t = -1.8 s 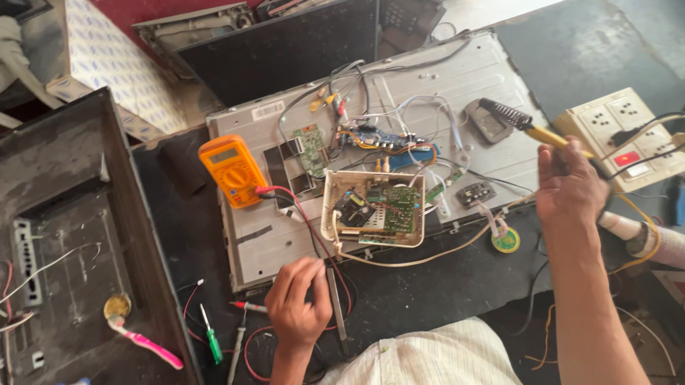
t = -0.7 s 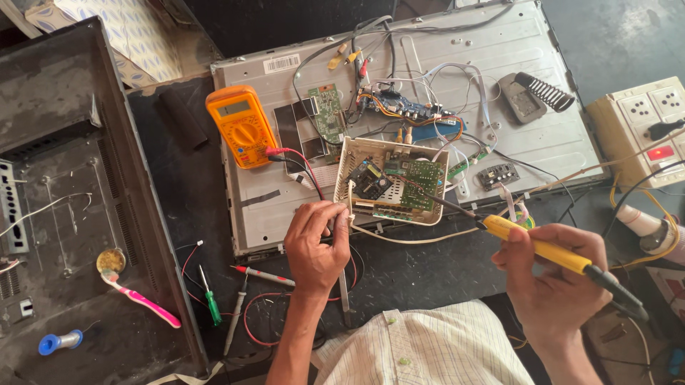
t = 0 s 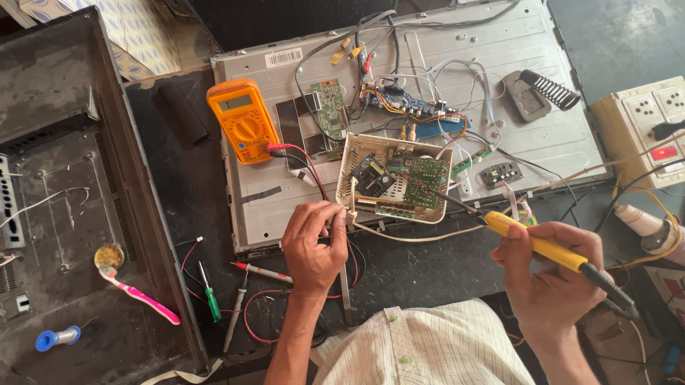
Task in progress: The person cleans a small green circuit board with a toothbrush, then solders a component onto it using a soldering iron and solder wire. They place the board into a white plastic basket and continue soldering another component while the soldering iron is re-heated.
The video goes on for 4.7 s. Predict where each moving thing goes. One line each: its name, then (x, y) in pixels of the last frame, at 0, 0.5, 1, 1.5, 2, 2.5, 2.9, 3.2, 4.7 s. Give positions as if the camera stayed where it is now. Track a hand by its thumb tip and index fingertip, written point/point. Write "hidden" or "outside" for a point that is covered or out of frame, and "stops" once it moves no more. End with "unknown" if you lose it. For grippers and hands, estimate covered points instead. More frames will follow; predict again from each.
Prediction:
yellow-handled soldering iron: (521, 234) (517, 235) (534, 230) (527, 231) (523, 236) (516, 235) (515, 234) (543, 236) (587, 125)
left hand: (342, 210)/(340, 205) (341, 211)/(340, 207) (341, 214)/(340, 209) (394, 164)/(397, 163) (396, 161)/(397, 167) (393, 172)/(397, 175) (391, 171)/(399, 174) (387, 170)/(394, 172) (319, 263)/(319, 261)
right hand: (516, 230)/(540, 233) (511, 231)/(535, 234) (536, 226)/(560, 231) (526, 230)/(551, 232) (521, 233)/(544, 239) (511, 231)/(534, 235) (510, 231)/(533, 235) (544, 228)/(571, 233) outside

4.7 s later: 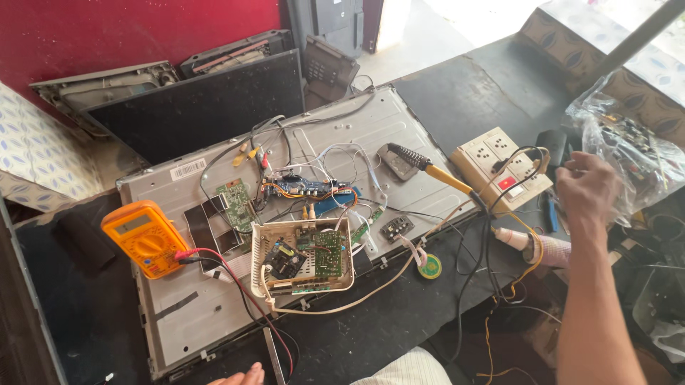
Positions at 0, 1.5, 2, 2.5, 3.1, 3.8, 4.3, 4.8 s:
left hand: (261, 360)/(260, 358) (251, 378)/(247, 368) (248, 381)/(242, 374) (255, 382)/(251, 375) outside/(239, 370) outside outside outside
right hand: (556, 164)/(569, 152) (530, 174)/(533, 166) unknown

